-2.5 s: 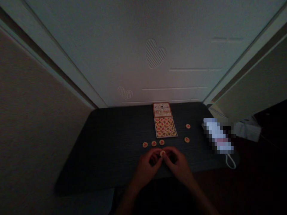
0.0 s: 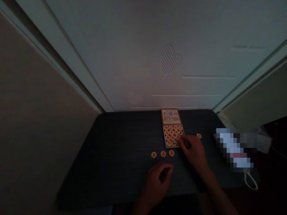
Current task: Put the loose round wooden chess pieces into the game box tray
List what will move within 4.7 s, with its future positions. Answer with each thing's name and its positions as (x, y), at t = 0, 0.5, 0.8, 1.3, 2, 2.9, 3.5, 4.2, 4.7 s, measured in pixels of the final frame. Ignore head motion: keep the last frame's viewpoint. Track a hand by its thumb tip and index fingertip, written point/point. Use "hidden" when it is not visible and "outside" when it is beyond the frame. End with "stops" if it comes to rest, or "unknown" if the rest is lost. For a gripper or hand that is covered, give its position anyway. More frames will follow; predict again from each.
round wooden chess piece: (154, 155) (154, 155) (154, 155) (167, 164) (173, 165) (174, 164) (175, 165) (174, 162) (177, 142)
left hand: (171, 170)/(174, 170) (162, 164)/(164, 163) (154, 158)/(154, 150) (169, 166)/(168, 164) (171, 168)/(174, 165) (174, 169)/(174, 162) (173, 168)/(175, 163) (172, 167)/(174, 162) (171, 167)/(173, 162)
right hand: (180, 141)/(181, 138) (184, 161)/(180, 158) (183, 162)/(179, 161) (177, 165)/(174, 164) (175, 168)/(173, 165) (176, 166)/(173, 161) (174, 167)/(173, 162) (176, 162)/(174, 160) (178, 142)/(179, 141)

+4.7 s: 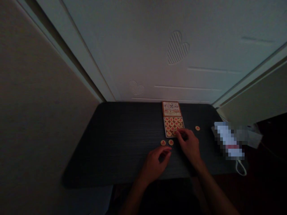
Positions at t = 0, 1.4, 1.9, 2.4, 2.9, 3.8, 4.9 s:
round wooden chess piece: (163, 143) (163, 143) (168, 148) (175, 149) (174, 151) (176, 150) (183, 122)
left hand: (170, 154)/(172, 150) (164, 146)/(161, 138) (168, 151)/(168, 148) (173, 152)/(174, 149) (174, 154)/(175, 151) (174, 154)/(176, 148) (183, 126)/(182, 125)
right hand: (177, 132)/(178, 132) (183, 148)/(180, 148) (183, 149)/(181, 148) (177, 153)/(175, 149) (176, 153)/(174, 151) (177, 152)/(175, 149) (185, 148)/(182, 145)

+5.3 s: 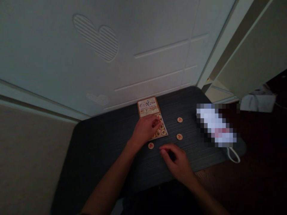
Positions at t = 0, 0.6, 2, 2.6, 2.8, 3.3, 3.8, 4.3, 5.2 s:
round wooden chess piece: (151, 146) (151, 146) (151, 146) (150, 147) (150, 148) (150, 147) (150, 149) (148, 150) (146, 151)
round wooden chess piece: (180, 120) (180, 120) (180, 120) (180, 121) (180, 121) (186, 136) (170, 148) (160, 149) (156, 158)
round wooden chess piece: (179, 137) (179, 137) (179, 137) (179, 137) (179, 137) (179, 137) (164, 147) (154, 148) (154, 148)
left hand: (160, 123)/(160, 122) (160, 123)/(160, 120) (152, 150)/(152, 146) (151, 151)/(152, 148) (151, 151)/(151, 149) (150, 151)/(151, 149) (150, 154)/(151, 151) (150, 154)/(150, 150) (152, 161)/(152, 156)
right hand: (163, 151)/(159, 151) (163, 151)/(159, 150) (162, 150)/(161, 149) (179, 125)/(177, 121) (178, 123)/(176, 120) (186, 140)/(182, 133) (169, 149)/(164, 146) (161, 152)/(156, 146) (159, 165)/(154, 158)

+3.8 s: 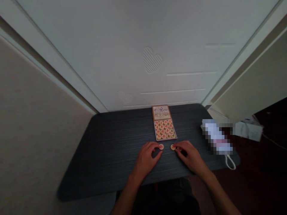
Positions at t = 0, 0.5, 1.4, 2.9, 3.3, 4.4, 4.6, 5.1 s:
round wooden chess piece: (178, 149) (170, 148) (168, 154) (171, 134) (170, 135) hidden hidden hidden
round wooden chess piece: (173, 147) (164, 147) stops
left hand: (160, 152)/(162, 149) (160, 152)/(161, 148) (165, 155)/(164, 153) (154, 150)/(157, 149) (154, 150)/(157, 149) (159, 151)/(159, 148) (164, 151)/(165, 148) (164, 154)/(166, 148)
right hand: (177, 150)/(173, 147) (170, 151)/(166, 145) (170, 160)/(167, 152) (171, 135)/(171, 134) (171, 135)/(171, 135) (170, 150)/(167, 147) (169, 152)/(167, 148) (168, 153)/(167, 150)

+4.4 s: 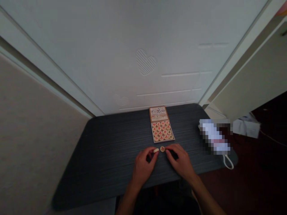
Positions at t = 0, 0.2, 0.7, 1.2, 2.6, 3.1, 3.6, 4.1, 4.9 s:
round wooden chess piece: (156, 150) (162, 150) (163, 152) (163, 153) (170, 132) (169, 132) hidden hidden hidden
left hand: (157, 153)/(157, 150) (161, 153)/(163, 150) (162, 156)/(164, 150) (162, 155)/(164, 152) (161, 155)/(164, 154) (160, 155)/(163, 154) (160, 154)/(163, 153) (160, 154)/(163, 153) (164, 151)/(163, 147)
right hand: (168, 152)/(165, 149) (167, 154)/(165, 150) (166, 155)/(164, 152) (166, 157)/(163, 152) (171, 130)/(171, 130) (171, 134)/(170, 131) (169, 139)/(167, 139) (173, 141)/(171, 140) (174, 148)/(172, 149)

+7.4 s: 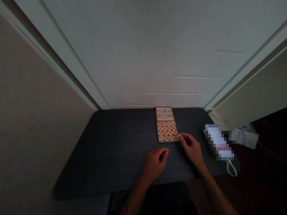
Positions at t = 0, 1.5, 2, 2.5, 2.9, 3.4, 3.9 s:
left hand: (167, 153)/(170, 152) (168, 154)/(170, 152) (167, 154)/(170, 152) (167, 153)/(170, 152) (165, 150)/(167, 147) (164, 149)/(166, 146) (159, 145)/(159, 142)
right hand: (180, 138)/(180, 136) (179, 140)/(177, 137) (177, 141)/(176, 139) (177, 139)/(177, 138) (175, 144)/(172, 137) (176, 142)/(172, 139) (174, 145)/(170, 138)

